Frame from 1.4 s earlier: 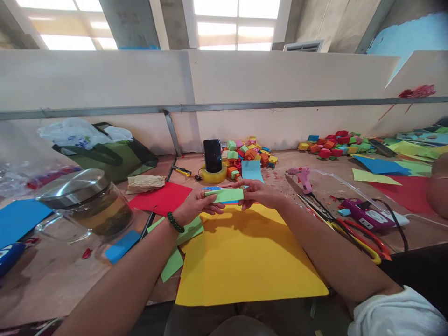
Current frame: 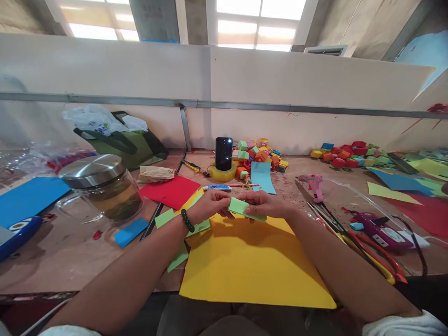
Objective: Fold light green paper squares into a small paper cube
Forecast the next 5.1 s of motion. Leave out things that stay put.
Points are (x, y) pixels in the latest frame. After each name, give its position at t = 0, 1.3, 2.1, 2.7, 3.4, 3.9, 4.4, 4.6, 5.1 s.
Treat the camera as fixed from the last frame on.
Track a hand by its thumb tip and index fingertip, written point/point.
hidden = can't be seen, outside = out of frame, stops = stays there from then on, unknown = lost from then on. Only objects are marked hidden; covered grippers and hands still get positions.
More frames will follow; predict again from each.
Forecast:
light green folded paper square: (244, 209) (239, 194) (239, 190) (238, 193) (237, 196) (236, 195) (240, 206) (246, 202) (247, 206)
left hand: (239, 202)/(236, 207) (233, 188)/(228, 196) (232, 188)/(224, 195) (230, 189)/(232, 189) (229, 191)/(229, 194) (236, 195)/(231, 197) (243, 209)/(241, 210) (244, 200)/(243, 207) (245, 201)/(242, 213)
right hand: (244, 210)/(232, 203) (244, 193)/(244, 196) (248, 188)/(245, 188) (252, 197)/(249, 193) (256, 199)/(249, 201) (253, 199)/(245, 204) (242, 213)/(233, 203) (241, 215)/(241, 211) (244, 220)/(244, 214)

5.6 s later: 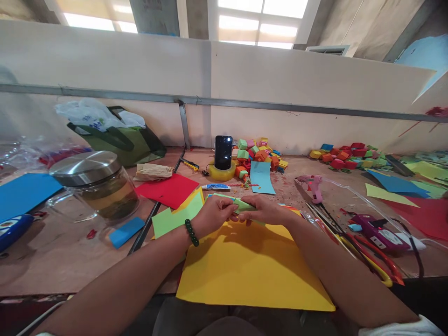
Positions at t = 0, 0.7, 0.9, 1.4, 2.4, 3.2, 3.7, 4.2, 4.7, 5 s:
light green folded paper square: (244, 205) (244, 212) (245, 213) (244, 216) (238, 214) (238, 201) (237, 201) (238, 204) (238, 210) (240, 215)
left hand: (243, 208)/(238, 217) (248, 209)/(236, 216) (247, 209)/(236, 216) (240, 207)/(233, 216) (245, 219)/(240, 224) (249, 209)/(242, 213) (249, 207)/(238, 212) (250, 210)/(239, 214) (251, 207)/(246, 212) (250, 210)/(246, 214)
right hand: (236, 216)/(238, 217) (238, 216)/(244, 222) (238, 216)/(243, 221) (235, 220)/(239, 222) (241, 210)/(246, 210) (247, 196)/(248, 200) (250, 188)/(247, 199) (246, 195)/(250, 202) (243, 205)/(250, 210) (247, 202)/(248, 208)

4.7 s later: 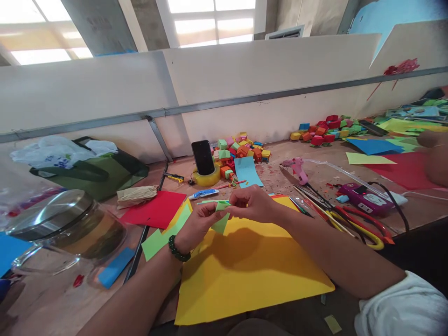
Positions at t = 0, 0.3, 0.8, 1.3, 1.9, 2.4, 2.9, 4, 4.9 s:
light green folded paper square: (222, 217) (224, 221) (225, 226) (226, 228) (224, 227) (221, 228) (220, 226) (232, 215) (233, 214)
left hand: (231, 211)/(232, 216) (231, 215)/(233, 218) (237, 219)/(239, 219) (239, 220)/(240, 222) (238, 217)/(235, 219) (234, 213)/(230, 216) (234, 212)/(226, 216) (230, 226)/(231, 209) (231, 225)/(234, 228)
right hand: (224, 211)/(234, 213) (227, 207)/(231, 212) (232, 210)/(234, 217) (234, 211)/(234, 219) (225, 206)/(232, 214) (232, 208)/(238, 212) (226, 203)/(233, 209) (237, 214)/(243, 214) (240, 213)/(241, 212)

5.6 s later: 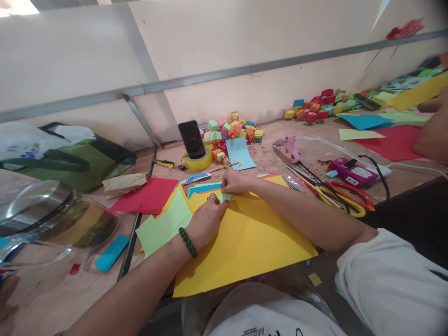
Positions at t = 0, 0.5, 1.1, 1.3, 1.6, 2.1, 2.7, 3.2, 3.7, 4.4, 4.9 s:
light green folded paper square: (225, 197) (224, 198) (223, 198) (220, 204) (222, 201) (222, 200) (219, 206) (212, 185) (215, 193) (226, 203) (213, 189)
left hand: (219, 211)/(227, 210) (215, 214)/(225, 205) (216, 214)/(225, 203) (213, 213)/(224, 203) (214, 213)/(225, 203) (220, 212)/(227, 206) (221, 215)/(212, 210) (207, 184)/(208, 187) (211, 186)/(209, 193) (221, 201)/(215, 207) (215, 189)/(205, 178)
right hand: (226, 192)/(227, 195) (223, 191)/(224, 191) (223, 191)/(220, 184) (221, 195)/(217, 181) (220, 193)/(218, 182) (226, 200)/(223, 193) (232, 202)/(226, 198) (214, 194)/(221, 193) (212, 192)/(223, 191) (221, 191)/(230, 191) (213, 194)/(222, 192)

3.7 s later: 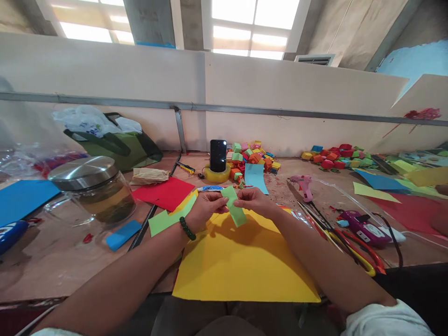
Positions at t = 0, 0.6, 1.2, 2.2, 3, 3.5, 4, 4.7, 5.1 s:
light green folded paper square: (234, 206) (240, 219) (231, 203) (237, 212) (238, 213) (238, 212) (235, 213) (229, 212) (229, 208)
left hand: (233, 199)/(228, 204) (236, 215)/(229, 220) (234, 203)/(225, 191) (232, 227)/(239, 229) (227, 229)/(236, 233) (228, 228)/(237, 232) (234, 231)/(236, 225) (235, 199)/(236, 205) (236, 202)/(234, 201)
right hand: (233, 204)/(239, 207) (239, 206)/(244, 210) (231, 206)/(237, 208) (243, 208)/(238, 194) (243, 210)/(238, 197) (243, 210)/(239, 200) unknown

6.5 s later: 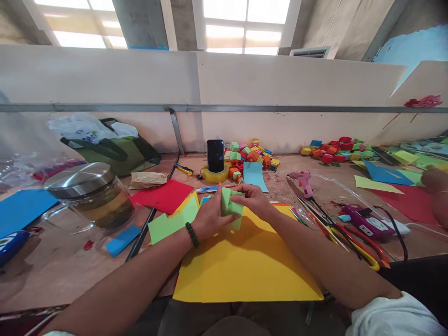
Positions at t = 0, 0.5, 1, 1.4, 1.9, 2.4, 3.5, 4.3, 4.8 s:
light green folded paper square: (232, 206) (232, 204) (230, 200) (230, 200) (229, 198) (222, 191) (233, 190) (234, 202) (234, 214)
left hand: (237, 212)/(225, 186) (229, 198)/(230, 201) (227, 199)/(228, 197) (227, 199)/(228, 194) (226, 195)/(227, 195) (221, 192)/(219, 188) (221, 201)/(225, 198) (228, 200)/(227, 202) (233, 211)/(225, 193)
right hand: (230, 198)/(233, 198) (236, 189)/(237, 180) (234, 196)/(233, 190) (232, 197)/(232, 189) (232, 200)/(233, 189) (239, 190)/(234, 171) (239, 199)/(237, 194) (246, 186)/(243, 187) (237, 225)/(234, 209)

